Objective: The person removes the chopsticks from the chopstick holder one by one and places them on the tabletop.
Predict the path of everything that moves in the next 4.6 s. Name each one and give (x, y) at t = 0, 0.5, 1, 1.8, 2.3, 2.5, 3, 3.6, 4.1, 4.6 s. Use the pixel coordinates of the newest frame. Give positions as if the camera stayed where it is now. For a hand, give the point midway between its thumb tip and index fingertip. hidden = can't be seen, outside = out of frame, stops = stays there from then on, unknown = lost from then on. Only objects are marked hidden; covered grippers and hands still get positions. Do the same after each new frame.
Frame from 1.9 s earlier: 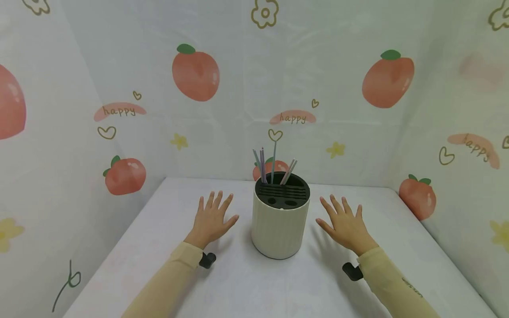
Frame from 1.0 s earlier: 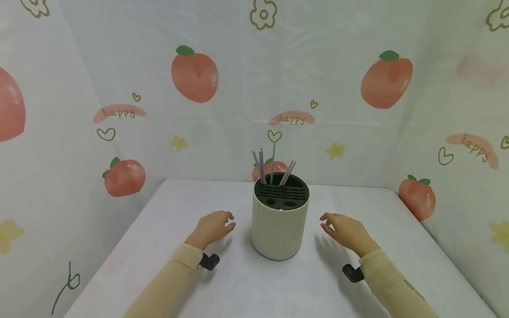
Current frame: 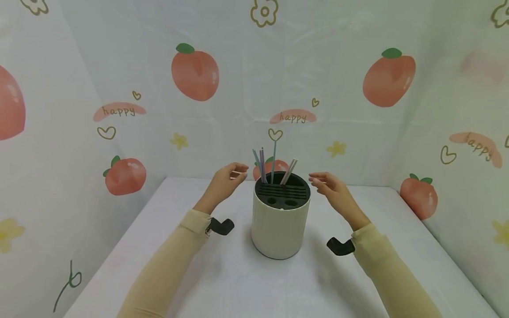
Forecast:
pale green chopstick: (258, 163) (258, 163) (258, 164) (259, 162) (250, 136) (233, 121) (221, 189) (226, 235) (227, 240) (228, 242)
left hand: (245, 173) (253, 161) (255, 165) (257, 164) (243, 120) (219, 93) (215, 154) (229, 208) (229, 215) (231, 219)
right hand: (310, 180) (299, 185) stops

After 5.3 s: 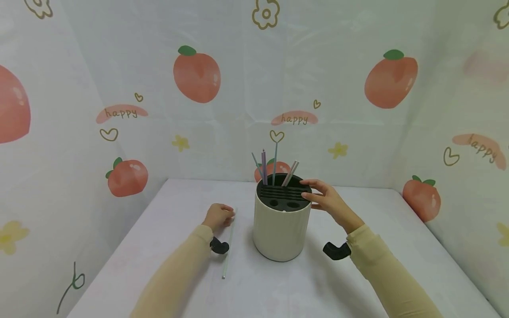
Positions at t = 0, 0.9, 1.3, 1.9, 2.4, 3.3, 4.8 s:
light blue chopstick: (258, 165) (258, 165) (258, 166) (257, 160) (234, 137) (217, 234) (221, 244)
left hand: (231, 213) (253, 166) (258, 171) (256, 163) (219, 116) (218, 207) (224, 223)

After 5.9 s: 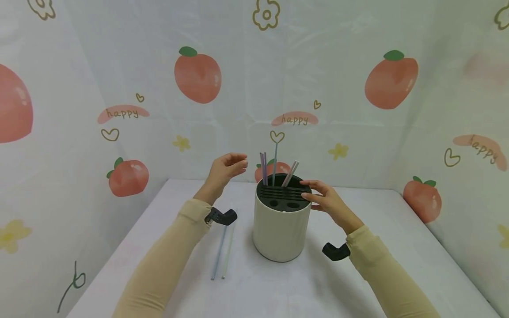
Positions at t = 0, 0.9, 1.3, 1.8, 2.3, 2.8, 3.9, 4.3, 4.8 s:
pink chopstick: (262, 168) (262, 167) (261, 163) (238, 129) (213, 184) (211, 235) (213, 244) stops
left hand: (244, 161) (261, 171) (260, 163) (229, 110) (211, 155) (214, 207) (217, 223) (218, 222) (219, 204)

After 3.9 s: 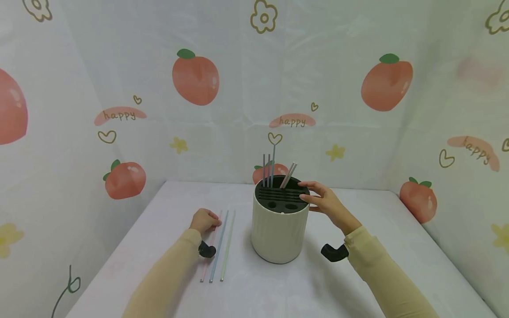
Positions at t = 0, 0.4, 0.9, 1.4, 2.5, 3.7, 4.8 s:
purple chopstick: (264, 170) (264, 170) (264, 170) (264, 170) (264, 168) (206, 210) (205, 245)
left hand: (215, 224) (216, 224) (218, 206) (246, 162) (263, 171) (203, 185) (209, 226)

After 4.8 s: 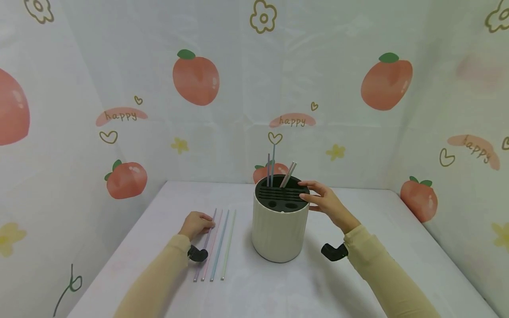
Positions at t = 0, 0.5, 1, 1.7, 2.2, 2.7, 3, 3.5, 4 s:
purple chopstick: (268, 170) (268, 170) (268, 170) (268, 170) (268, 170) (269, 169) (266, 163) (221, 136) (196, 194)
left hand: (210, 226) (210, 226) (210, 226) (241, 168) (267, 173) (268, 176) (265, 163) (212, 120) (193, 174)

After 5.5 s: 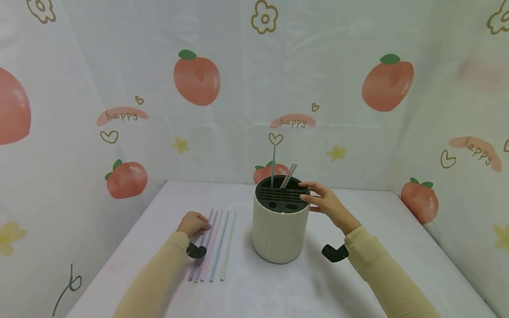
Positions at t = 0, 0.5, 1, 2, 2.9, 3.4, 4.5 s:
light blue chopstick: (274, 166) (274, 166) (274, 166) (273, 165) (266, 157) (211, 139) (193, 244)
left hand: (205, 228) (205, 228) (213, 192) (269, 162) (263, 149) (201, 117) (197, 224)

